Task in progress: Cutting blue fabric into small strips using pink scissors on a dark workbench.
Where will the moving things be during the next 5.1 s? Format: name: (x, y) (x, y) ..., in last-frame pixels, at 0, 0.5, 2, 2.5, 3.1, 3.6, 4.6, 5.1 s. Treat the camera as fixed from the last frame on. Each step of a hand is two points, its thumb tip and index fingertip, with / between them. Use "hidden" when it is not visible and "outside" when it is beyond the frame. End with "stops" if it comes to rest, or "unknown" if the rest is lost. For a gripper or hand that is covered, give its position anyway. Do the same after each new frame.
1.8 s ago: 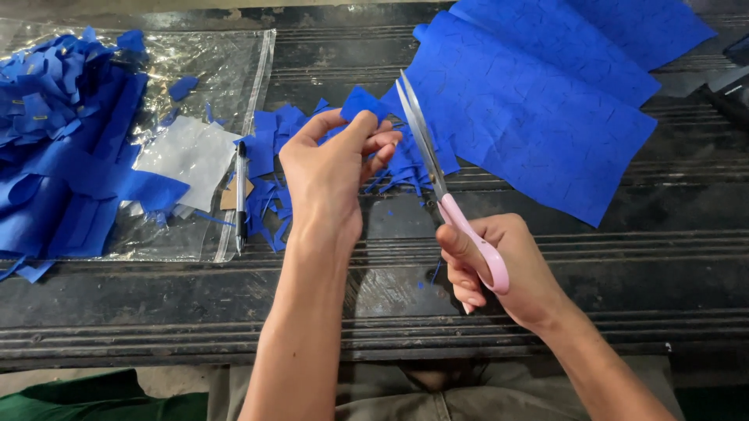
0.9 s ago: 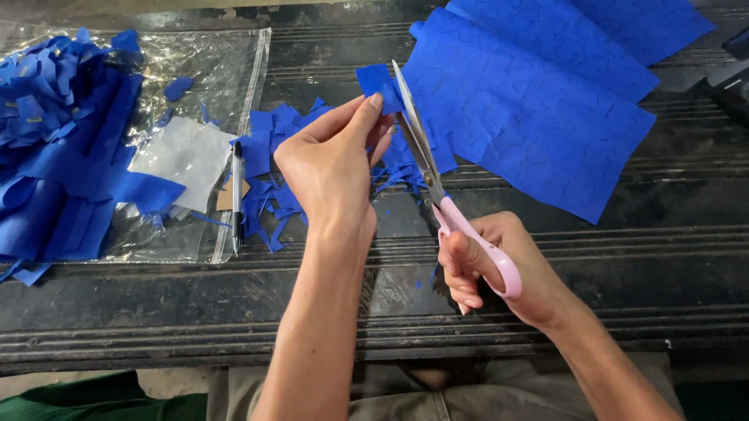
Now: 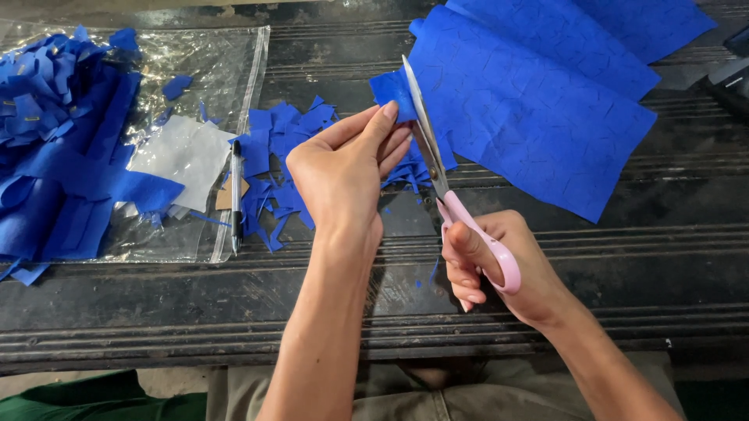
small blue fabric piece: (394, 95) (394, 96) (400, 105) (403, 111) (404, 114) (404, 116) (387, 103) (380, 102)
left hand: (396, 105)/(387, 111) (396, 105)/(387, 112) (398, 112)/(394, 112) (403, 110)/(398, 110) (405, 115)/(398, 114) (408, 116)/(398, 115) (381, 103)/(384, 104) (378, 122)/(380, 98)

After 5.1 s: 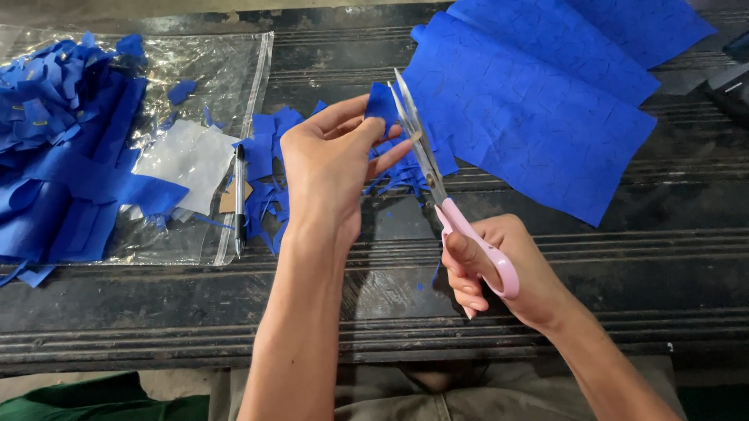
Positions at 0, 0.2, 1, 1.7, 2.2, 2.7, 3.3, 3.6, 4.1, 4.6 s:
small blue fabric piece: (383, 105) (382, 100) (390, 100) (407, 105) (412, 110) (413, 107) (411, 108) (408, 100) (399, 99) (409, 106)
left hand: (381, 124)/(383, 101) (385, 120)/(368, 100) (387, 111)/(366, 97) (405, 113)/(399, 115) (411, 118)/(404, 119) (412, 116)/(405, 119) (418, 122)/(404, 121) (407, 110)/(401, 110) (397, 103)/(393, 104) (405, 112)/(401, 112)
right hand: (440, 231)/(461, 281) (445, 238)/(469, 279) (451, 241)/(466, 278) (463, 236)/(471, 274) (466, 232)/(473, 273) (457, 227)/(475, 270) (452, 227)/(480, 270) (455, 230)/(475, 271) (459, 237)/(473, 274) (461, 233)/(476, 274)

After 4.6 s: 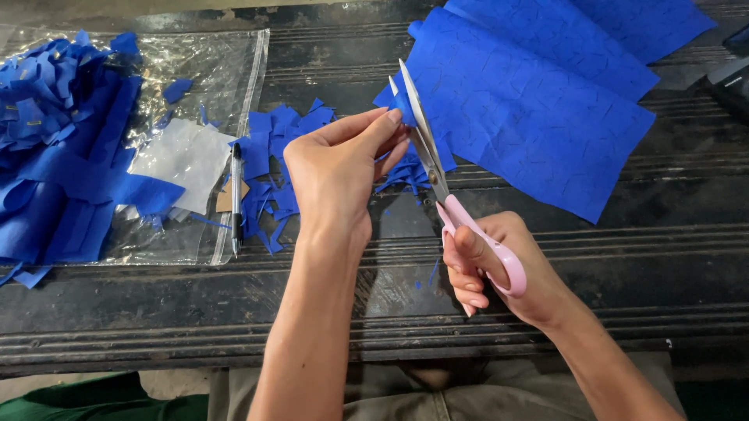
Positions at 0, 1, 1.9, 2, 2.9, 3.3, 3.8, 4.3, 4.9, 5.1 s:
pink-handled scissors: (441, 191) (440, 190) (439, 190) (444, 189) (466, 86) (467, 98) (475, 110) (466, 114) stops
small blue fabric piece: (404, 106) (401, 105) (382, 95) (368, 89) (422, 128) (411, 145) (418, 154) stops
left hand: (399, 113)/(396, 112) (398, 112)/(394, 114) (377, 112)/(372, 108) (358, 108)/(355, 107) (417, 135)/(415, 134) (419, 138)/(418, 146) (417, 145)/(416, 147) (419, 151)/(421, 153) (414, 153)/(423, 163) (416, 155)/(424, 164)
right hand: (457, 233)/(473, 274) (447, 229)/(474, 270) (435, 225)/(468, 269) (436, 234)/(470, 267) (413, 145)/(431, 154) (406, 153)/(419, 161) (430, 161)/(431, 165) (420, 162)/(423, 166) (416, 168)/(420, 173) (418, 169)/(420, 174)

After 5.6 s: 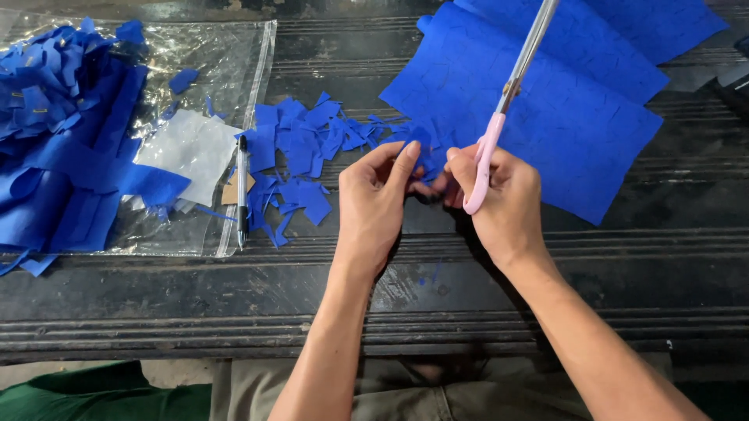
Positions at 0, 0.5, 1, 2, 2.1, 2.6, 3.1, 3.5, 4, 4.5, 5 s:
pink-handled scissors: (502, 108) (464, 143) (456, 155) (451, 185) (452, 184) (451, 190) (450, 190) (450, 191) (459, 186) (482, 144) (480, 148)
small blue fabric piece: (421, 149) (413, 133) (389, 106) (391, 109) (391, 110) (398, 117) (398, 115) (398, 117) (393, 118) (338, 134) hidden
left hand: (414, 143)/(425, 149) (409, 131)/(405, 127) (404, 105)/(403, 111) (406, 111)/(393, 122) (405, 109)/(390, 131) (418, 127)/(389, 126) (416, 126)/(383, 123) (418, 125)/(405, 138) (413, 125)/(385, 123) (335, 148)/(329, 132) (297, 163)/(306, 161)
right hand: (446, 151)/(446, 170) (448, 200)/(468, 195) (424, 218)/(465, 222) (453, 224)/(469, 260) (455, 223)/(469, 258) (456, 225)/(471, 263) (459, 227)/(474, 266) (457, 229)/(471, 270) (478, 221)/(466, 264) (453, 203)/(506, 221) (460, 193)/(499, 213)

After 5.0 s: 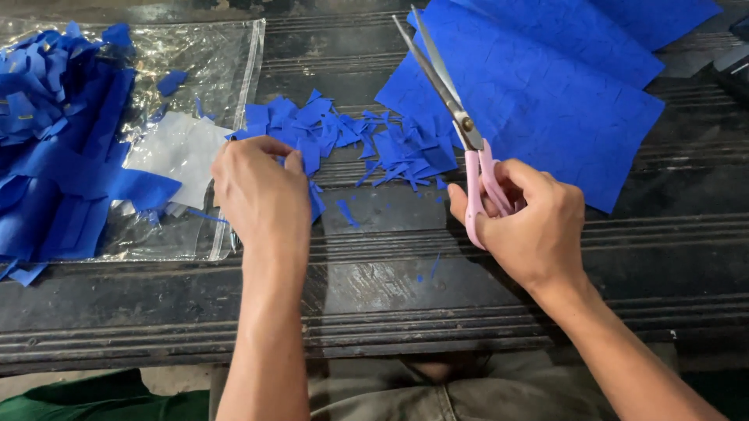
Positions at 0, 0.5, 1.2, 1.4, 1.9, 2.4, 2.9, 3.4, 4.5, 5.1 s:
pink-handled scissors: (473, 139) (492, 130) (487, 133) (485, 134) (476, 136) (444, 166) (433, 174) (432, 173) (438, 177) (439, 176)
small blue fabric piece: hidden hidden (411, 100) (402, 106) (393, 118) (380, 90) (384, 100) (386, 102) (396, 103) (395, 102)
left hand: (287, 160)/(296, 158) (416, 124)/(419, 103) (394, 90)/(392, 83) (385, 104)/(378, 95) (386, 122)/(371, 121) (381, 103)/(360, 102) (393, 109)/(378, 109) (388, 110)/(378, 109) (402, 110)/(398, 115) (400, 107)/(396, 113)
right hand: (454, 186)/(494, 204) (474, 179)/(503, 200) (469, 184)/(498, 197) (463, 187)/(495, 198) (457, 189)/(492, 204) (445, 196)/(461, 244) (437, 205)/(453, 252) (434, 205)/(454, 249) (450, 204)/(456, 256) (449, 207)/(458, 258)

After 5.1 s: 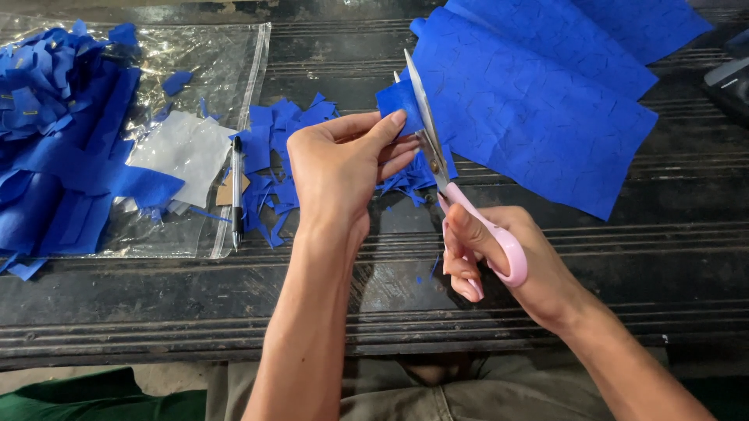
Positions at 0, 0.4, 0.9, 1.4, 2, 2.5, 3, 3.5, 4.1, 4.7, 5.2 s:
pink-handled scissors: (442, 180) (442, 182) (442, 184) (440, 188) (439, 189) (440, 188) (440, 188) (440, 188) (439, 190) (443, 181) (455, 160)
small blue fabric piece: (400, 108) (399, 109) (399, 111) (396, 113) (395, 117) (396, 115) (395, 119) (396, 117) (394, 118) (379, 131) (378, 130)
left hand: (405, 112)/(401, 118) (404, 113)/(402, 119) (404, 117)/(401, 123) (401, 120)/(398, 126) (400, 122)/(392, 130) (402, 123)/(388, 129) (404, 125)/(390, 131) (403, 126)/(393, 130) (401, 126)/(387, 131) (380, 134)/(383, 138) (386, 143)/(373, 133)
right hand: (452, 210)/(459, 260) (448, 214)/(471, 265) (445, 219)/(477, 267) (438, 224)/(475, 263) (437, 224)/(471, 269) (436, 220)/(461, 272) (441, 221)/(461, 272) (441, 222)/(462, 277) (436, 222)/(464, 279) (415, 221)/(443, 266) (424, 212)/(476, 246)

